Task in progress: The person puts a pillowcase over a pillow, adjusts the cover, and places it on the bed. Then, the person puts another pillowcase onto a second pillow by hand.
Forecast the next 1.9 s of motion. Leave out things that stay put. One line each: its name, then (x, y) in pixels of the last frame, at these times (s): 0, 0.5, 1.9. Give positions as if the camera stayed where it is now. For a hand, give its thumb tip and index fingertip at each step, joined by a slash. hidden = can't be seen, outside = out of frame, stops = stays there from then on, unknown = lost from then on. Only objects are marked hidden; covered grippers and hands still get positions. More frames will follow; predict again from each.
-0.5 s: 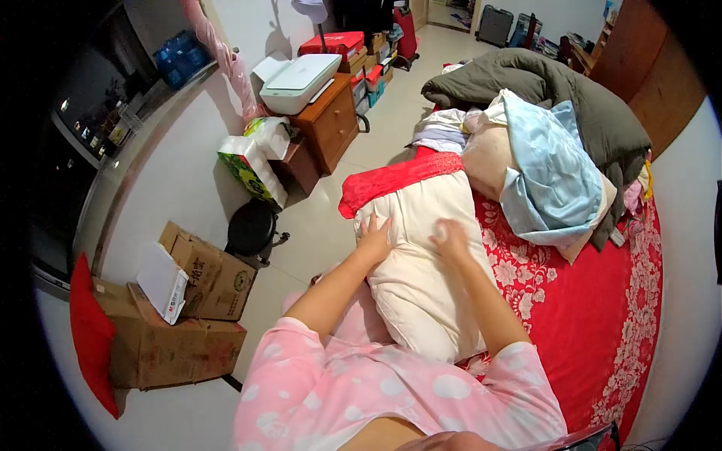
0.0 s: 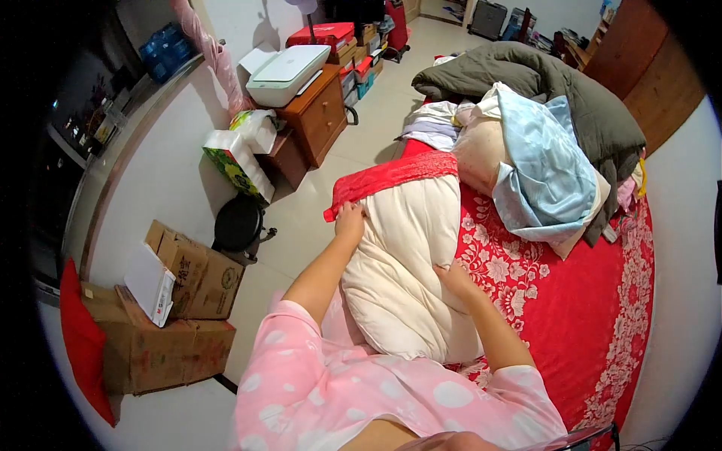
cream pillow: (406, 265) (415, 252) (431, 265)
red floral pillowcase: (390, 176) (391, 168) (394, 162)
left hand: (360, 219)/(362, 208) (393, 184)/(394, 172) (451, 221)/(431, 181)
right hand: (433, 266)/(444, 255) (451, 200)/(465, 194) (464, 210)/(468, 188)

